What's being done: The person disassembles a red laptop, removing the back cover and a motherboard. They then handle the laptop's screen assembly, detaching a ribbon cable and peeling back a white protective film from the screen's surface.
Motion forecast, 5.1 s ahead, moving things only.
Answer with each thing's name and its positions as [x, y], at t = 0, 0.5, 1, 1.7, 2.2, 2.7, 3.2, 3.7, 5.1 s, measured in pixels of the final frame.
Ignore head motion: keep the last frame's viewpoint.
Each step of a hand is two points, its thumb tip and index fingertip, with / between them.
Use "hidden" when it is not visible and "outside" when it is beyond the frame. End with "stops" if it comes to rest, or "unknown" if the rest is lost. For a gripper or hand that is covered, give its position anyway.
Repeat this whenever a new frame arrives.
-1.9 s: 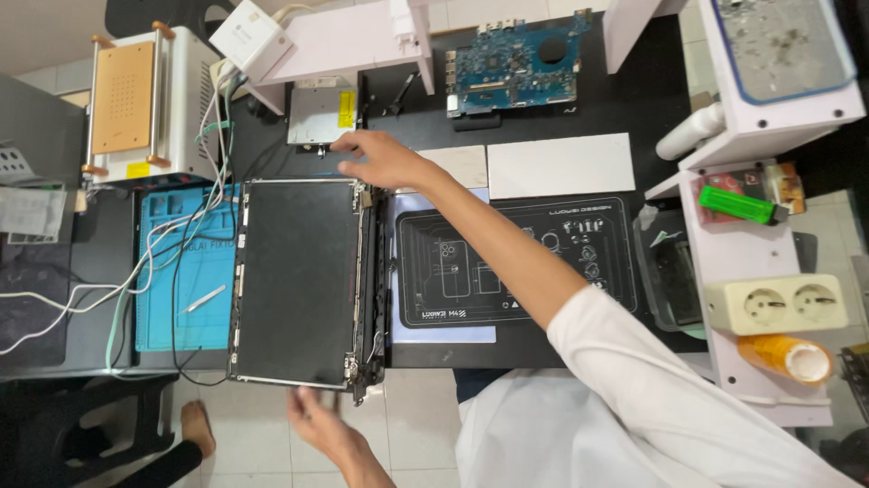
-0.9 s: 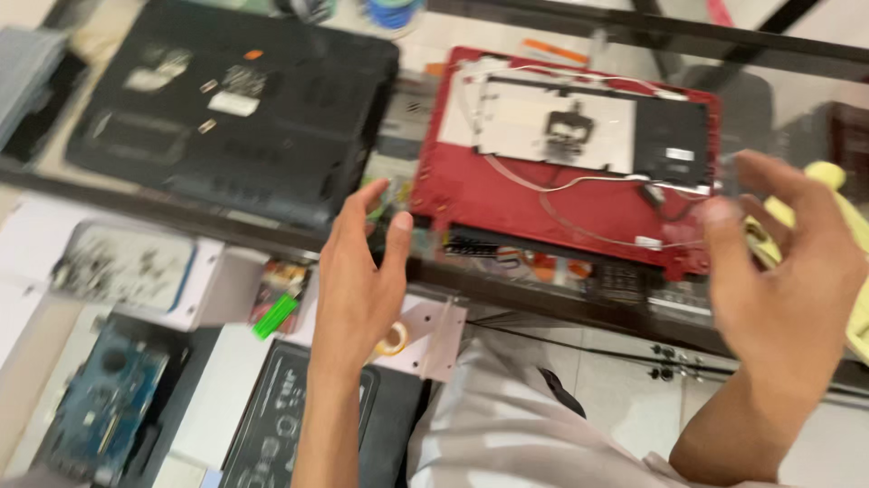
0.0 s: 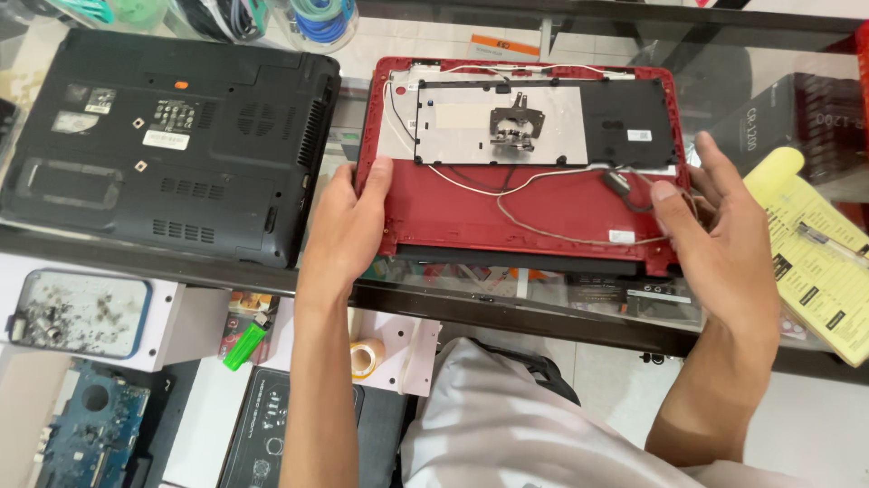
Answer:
red laptop back cover: [527, 160] [436, 214] outside outside [251, 477] [254, 473] [246, 469] outside outside
silver and black keyboard backing plate: [543, 125] [418, 175] outside outside [228, 473] [235, 465] [232, 461] outside outside
small metal bracket: [516, 127] [451, 174] outside outside [244, 480] [249, 472] [245, 469] [221, 485] [221, 485]
laptop display panel with black bezel: [516, 260] [491, 356] outside outside outside outside hidden hidden hidden
left hand: [381, 158]/[380, 173] [222, 313]/[242, 273] outside outside outside outside outside outside outside
right hand: [660, 189]/[707, 139] [523, 194]/[529, 145] [255, 485]/[224, 435] [260, 465]/[238, 433] [246, 431]/[230, 405] [248, 434]/[226, 397] [229, 457]/[206, 418] outside outside

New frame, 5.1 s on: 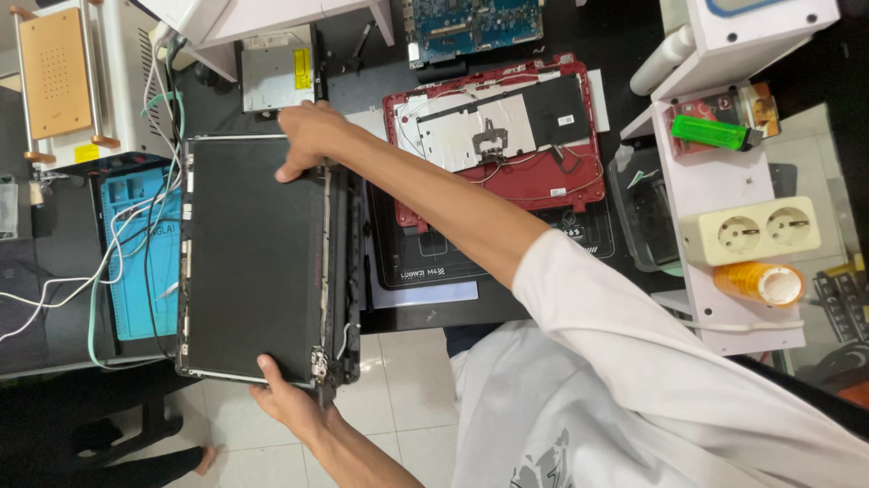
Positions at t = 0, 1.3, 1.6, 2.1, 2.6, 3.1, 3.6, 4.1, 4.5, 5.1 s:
black laptop screen assembly with hinges: [263, 260] [657, 158] outside outside outside outside outside outside hidden hidden
red laptop back cover: [494, 140] [494, 140] [494, 140] [494, 140] [494, 140] [494, 140] [494, 140] [494, 140] [522, 153] [518, 152]
silver and black keyboard backing plate: [502, 125] [502, 125] [502, 125] [502, 125] [502, 125] [502, 125] [502, 125] [502, 125] [536, 134] [534, 132]
small metal bracket: [490, 141] [490, 141] [490, 141] [490, 141] [490, 141] [490, 141] [490, 141] [490, 141] [516, 151] [514, 151]
left hand: [262, 357]/[258, 352] [596, 169]/[584, 86] outside outside outside outside outside [475, 212]/[466, 225] [437, 235]/[418, 212] [438, 233]/[415, 200]
right hand: [281, 181]/[302, 140] outside outside outside outside outside outside [658, 253]/[657, 252] [654, 213]/[680, 180] [645, 205]/[664, 169]

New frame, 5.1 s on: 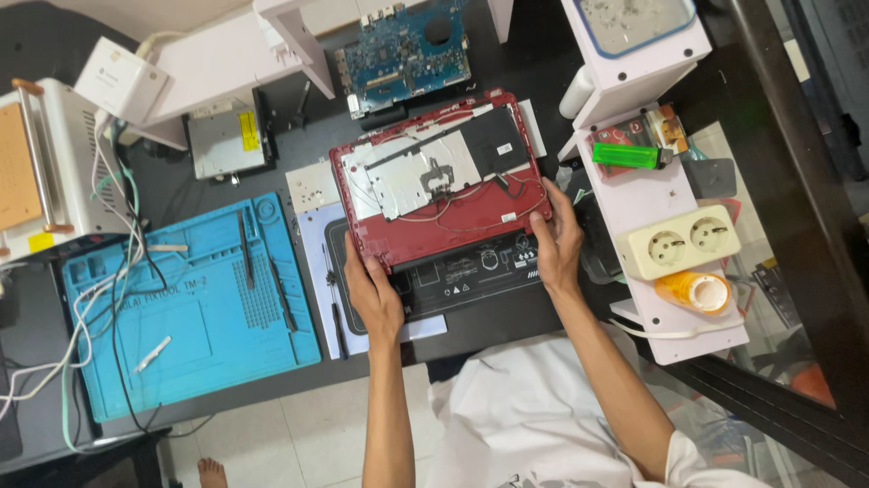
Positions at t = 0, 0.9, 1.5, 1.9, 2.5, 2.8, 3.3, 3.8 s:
left hand: [368, 258]/[348, 233] [366, 258]/[348, 232] [353, 175]/[339, 158] [377, 88]/[338, 68] [381, 77]/[359, 89] [373, 71]/[347, 75] [368, 58]/[346, 59] [357, 84]/[352, 77]
right hand: [534, 212]/[546, 180] [525, 215]/[544, 174] [510, 191]/[521, 159] [463, 69]/[481, 41] [448, 55]/[452, 44] [451, 51]/[454, 50] [467, 19]/[460, 29] [482, 31]/[457, 44]

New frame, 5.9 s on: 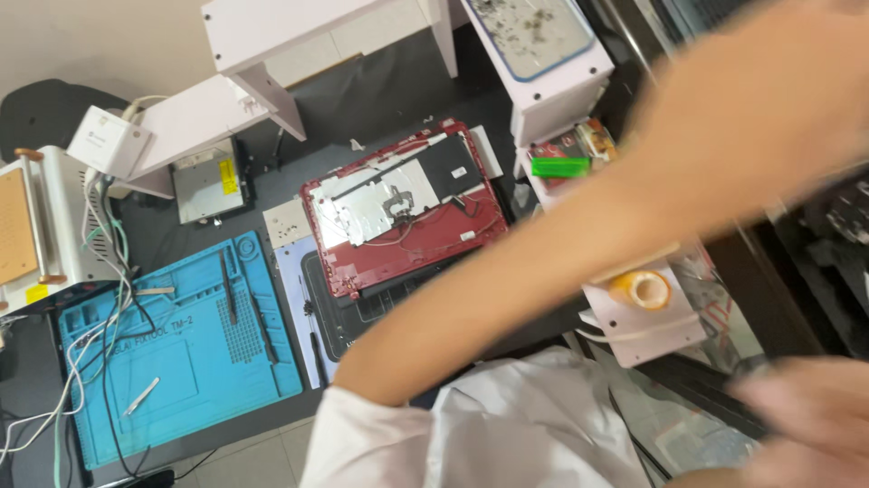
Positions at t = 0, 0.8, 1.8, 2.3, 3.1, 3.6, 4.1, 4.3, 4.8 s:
small white ribbon cable piece: hidden hidden [377, 146] [370, 133] outside outside hidden hidden hidden
left hand: [776, 84]/[769, 67] [376, 135]/[375, 147] [376, 142]/[371, 153] [373, 128]/[370, 139] outside outside [332, 271]/[306, 263] [338, 283]/[314, 271] [326, 280]/[307, 264]
right hand: [676, 362]/[692, 355] [406, 259]/[402, 205] [407, 258]/[403, 205] [409, 249]/[409, 197] [420, 273]/[425, 262] [457, 281]/[453, 258] [470, 244]/[494, 215] [472, 236]/[502, 200] [471, 220]/[490, 194]

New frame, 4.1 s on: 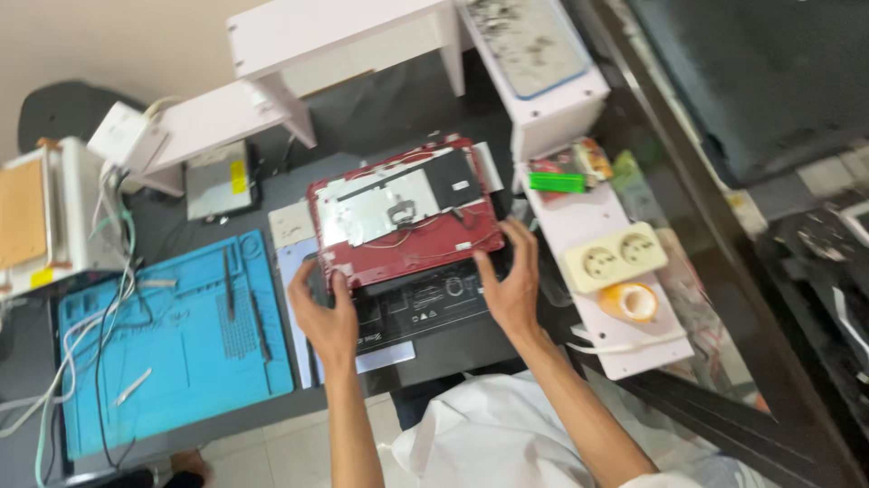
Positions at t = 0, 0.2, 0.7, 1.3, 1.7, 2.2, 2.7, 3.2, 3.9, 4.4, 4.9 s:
red laptop back cover: [405, 214] [403, 216] [395, 214] [405, 216] [407, 205] [407, 161] [401, 121] [392, 110] stops
silver and black keyboard backing plate: [410, 197] [409, 197] [405, 196] [413, 199] [414, 188] [413, 145] [398, 106] [382, 97] [382, 91] [386, 96] [387, 98]
small metal bracket: [401, 213] [401, 212] [395, 211] [405, 211] [404, 200] [402, 158] [377, 127] [326, 133] [326, 125] stops
laptop display panel with black bezel: hidden hidden hidden hidden hidden [397, 204] [392, 168] [390, 153] [386, 144] stops
left hand: [339, 272]/[314, 262] [343, 287]/[319, 273] [331, 282]/[313, 266] [327, 254]/[314, 252] [326, 244]/[328, 254] [325, 199]/[331, 214] [324, 175]/[333, 187] [319, 161]/[330, 175] [320, 152]/[328, 166] [321, 149]/[325, 160] [321, 152]/[320, 159]
right hand: [478, 255]/[503, 228] [479, 249]/[510, 216] [479, 234]/[497, 211] [468, 218]/[483, 211] [465, 209]/[487, 199] [461, 165]/[488, 157] [447, 113]/[479, 99] [443, 103]/[474, 87] [439, 87]/[466, 72] [447, 97]/[471, 85] [450, 108]/[473, 89]

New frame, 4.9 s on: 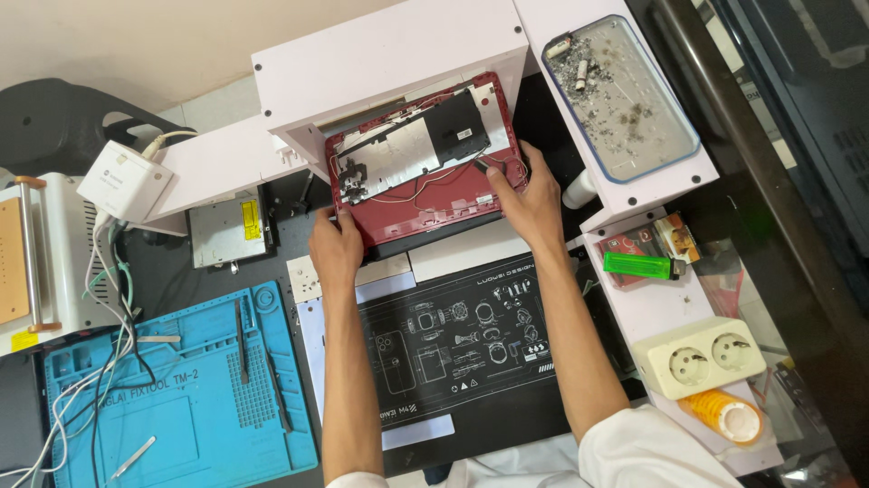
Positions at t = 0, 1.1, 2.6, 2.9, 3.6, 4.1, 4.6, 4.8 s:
red laptop back cover: [425, 163] [431, 181] [452, 225] [452, 249] [446, 282] [446, 286] [448, 297] [445, 305]
silver and black keyboard backing plate: [414, 146] [415, 161] [431, 198] [419, 222] [390, 264] [392, 263] [376, 285] [378, 296]
small metal bracket: [353, 182] [354, 201] hidden hidden hidden hidden hidden hidden
laptop display panel with black bezel: [432, 235] [423, 154] [423, 154] [423, 154] [423, 154] [423, 154] [445, 176] [453, 179]
left hand: [341, 210]/[338, 213] [338, 234]/[336, 240] [352, 211]/[343, 204] [349, 190]/[341, 184] [360, 189]/[339, 170] [354, 188]/[343, 172] [348, 190]/[345, 173] [351, 180]/[358, 147]
right hand: [493, 172]/[516, 145] [518, 182]/[522, 168] [545, 257]/[551, 237] [543, 280]/[546, 259] [540, 309]/[537, 290] [545, 309]/[540, 291] [542, 315]/[537, 297] [542, 318]/[536, 301]

